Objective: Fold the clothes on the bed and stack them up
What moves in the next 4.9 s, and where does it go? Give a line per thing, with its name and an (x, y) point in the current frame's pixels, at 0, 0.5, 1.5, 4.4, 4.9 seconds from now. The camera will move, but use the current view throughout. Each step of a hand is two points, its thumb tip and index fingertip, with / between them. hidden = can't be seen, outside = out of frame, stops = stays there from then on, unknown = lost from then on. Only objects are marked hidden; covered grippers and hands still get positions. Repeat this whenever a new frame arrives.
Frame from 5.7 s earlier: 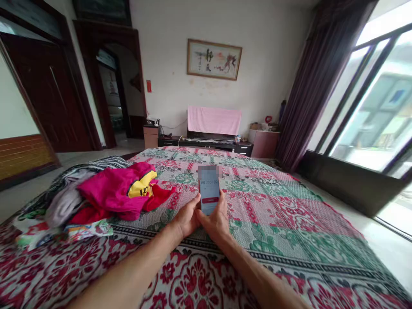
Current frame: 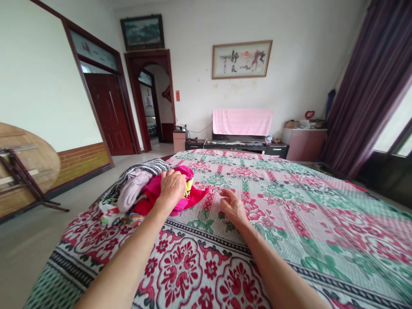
black and white striped sweater: (147, 167) (147, 167) (143, 165) (240, 203) (247, 192)
magenta garment with yellow print: (169, 189) (178, 195) (177, 186) stops
pale lilac garment: (132, 189) (132, 189) (132, 189) (141, 182) (148, 183)
left hand: (185, 179)/(185, 184) (195, 185)/(193, 182) (164, 149)/(165, 147) (166, 190)/(169, 172) (210, 211)/(213, 199)
right hand: (222, 201)/(219, 192) (202, 214)/(199, 186) (212, 197)/(214, 185) (281, 192)/(277, 190) (304, 168)/(290, 168)

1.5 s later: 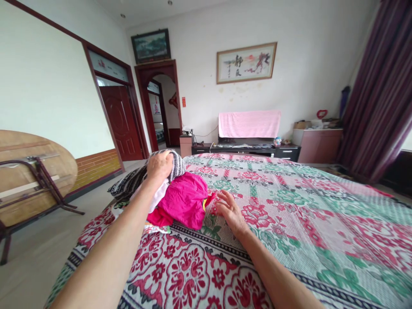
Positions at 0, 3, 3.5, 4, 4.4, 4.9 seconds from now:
black and white striped sweater: (151, 172) (247, 209) (255, 197) (268, 211) (264, 223) (258, 225)
pale lilac garment: (158, 196) (150, 187) (155, 188) stops
left hand: (170, 155)/(171, 153) (173, 195)/(176, 177) (217, 217)/(220, 205) (213, 206)/(222, 203) (196, 201)/(201, 202) (188, 215)/(188, 212)
right hand: (218, 203)/(220, 190) (291, 198)/(288, 196) (315, 173)/(300, 173) (306, 196)/(305, 193) (340, 236)/(349, 236) unknown

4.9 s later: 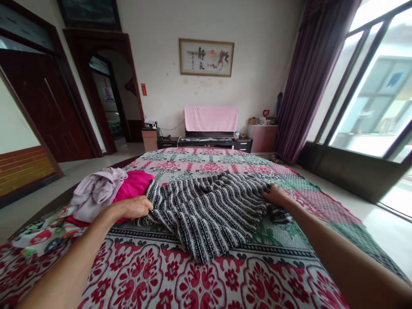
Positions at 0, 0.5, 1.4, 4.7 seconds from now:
black and white striped sweater: (212, 210) (217, 212) (219, 218) (212, 184)
left hand: (142, 216)/(142, 213) (142, 192)/(142, 180) (146, 188)/(148, 182) (159, 203)/(169, 197)

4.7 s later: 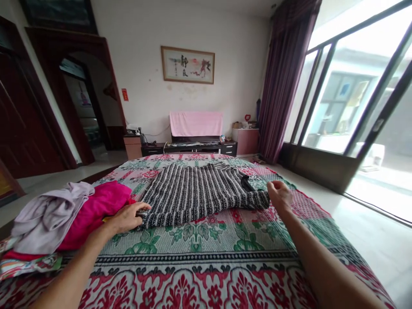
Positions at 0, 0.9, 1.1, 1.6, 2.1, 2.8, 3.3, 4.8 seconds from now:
black and white striped sweater: (196, 191) (194, 183) (195, 184) (195, 193) (196, 200) (195, 200) (190, 205) (190, 205)
left hand: (137, 218)/(149, 210) (149, 200)/(149, 194) (150, 202)/(151, 200) (143, 209)/(144, 212) (143, 207)/(141, 211) (122, 214)/(133, 208) (152, 232)/(154, 227) unknown
right hand: (266, 182)/(266, 186) (232, 199)/(230, 188) (233, 197)/(229, 194) (254, 208)/(250, 212) (257, 206)/(263, 214) (265, 199)/(263, 197) (249, 230)/(249, 226) (246, 190)/(242, 182)

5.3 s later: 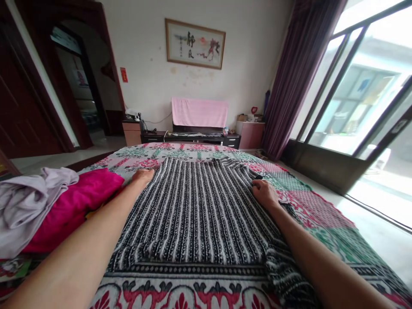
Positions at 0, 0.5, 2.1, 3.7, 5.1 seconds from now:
black and white striped sweater: (196, 210) (200, 212) (201, 208) (199, 187) (203, 186)
left hand: (156, 171)/(152, 173) (163, 176)/(164, 169) (108, 205)/(117, 199) (148, 185)/(147, 182) (140, 194)/(140, 188)
right hand: (256, 187)/(252, 183) (253, 188)/(250, 185) (247, 210)/(250, 213) (243, 180)/(236, 176) (266, 194)/(265, 193)

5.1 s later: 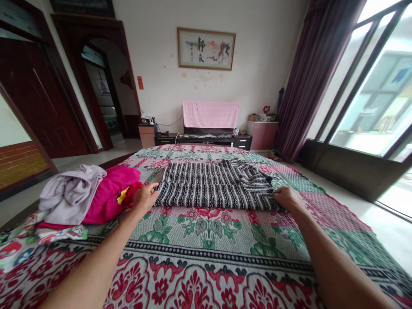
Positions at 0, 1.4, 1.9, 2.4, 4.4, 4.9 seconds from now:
black and white striped sweater: (212, 185) (213, 203) (210, 202) (214, 203) (215, 205) (217, 203)
left hand: (158, 191)/(158, 186) (149, 206)/(151, 207) (160, 198)/(159, 199) unknown
right hand: (275, 195)/(275, 194) (287, 207)/(289, 210) (257, 197)/(257, 202) (256, 193)/(257, 199) unknown

